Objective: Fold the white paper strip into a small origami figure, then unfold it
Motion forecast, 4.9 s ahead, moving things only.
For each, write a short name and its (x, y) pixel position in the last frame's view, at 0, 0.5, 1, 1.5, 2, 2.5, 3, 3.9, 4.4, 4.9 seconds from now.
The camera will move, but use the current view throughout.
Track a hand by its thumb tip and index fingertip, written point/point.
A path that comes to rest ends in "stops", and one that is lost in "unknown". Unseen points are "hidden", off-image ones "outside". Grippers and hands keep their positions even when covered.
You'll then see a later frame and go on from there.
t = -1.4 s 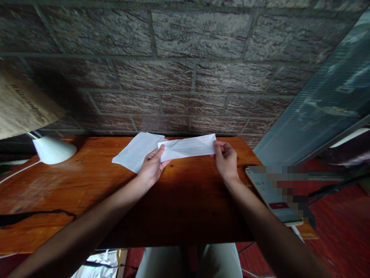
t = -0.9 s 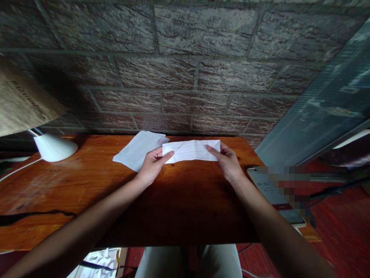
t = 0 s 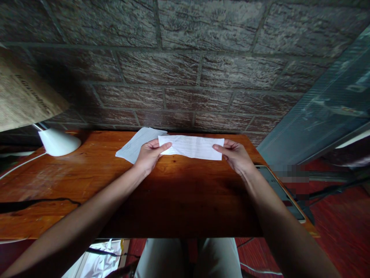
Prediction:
creased white paper: (191, 147) (192, 156) (197, 159) (193, 157) (189, 159) (186, 161) (188, 162) (190, 175) (184, 160) (188, 168)
left hand: (172, 144)/(171, 141) (184, 161)/(186, 140) (184, 165)/(190, 160) (188, 177)/(192, 176) (188, 168)/(190, 159) (184, 166)/(180, 152) (185, 152)/(178, 140) (181, 154)/(166, 132) (178, 157)/(178, 153) (165, 143)/(178, 149)
right hand: (214, 147)/(215, 143) (198, 157)/(201, 152) (201, 149)/(200, 152) (213, 142)/(211, 152) (208, 150)/(207, 147) (190, 163)/(196, 150) (191, 167)/(199, 153) (197, 162)/(203, 164) (196, 158)/(194, 154) (203, 157)/(206, 160)

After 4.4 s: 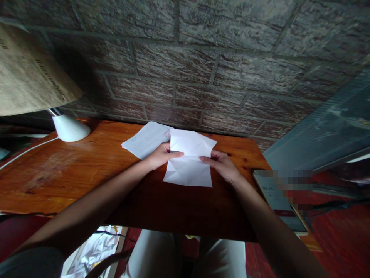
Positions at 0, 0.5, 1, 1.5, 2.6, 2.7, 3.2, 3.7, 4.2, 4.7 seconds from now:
creased white paper: (190, 158) (192, 167) (190, 168) (188, 158) (196, 158) (193, 163) (187, 162) (187, 166) (187, 166) (183, 170)
left hand: (184, 155)/(184, 151) (173, 140)/(185, 147) (185, 163)/(187, 163) (179, 139)/(180, 146) (186, 150)/(186, 145) (184, 147)/(183, 136) (187, 148)/(186, 154) (188, 150)/(188, 154) (188, 152)/(188, 155) (183, 143)/(184, 150)
right hand: (202, 158)/(200, 154) (209, 157)/(212, 161) (202, 158)/(198, 154) (201, 158)/(200, 153) (211, 149)/(208, 155) (205, 154)/(204, 159) (203, 158)/(200, 155) (201, 159)/(199, 157) (201, 160)/(198, 157) (198, 162)/(196, 160)

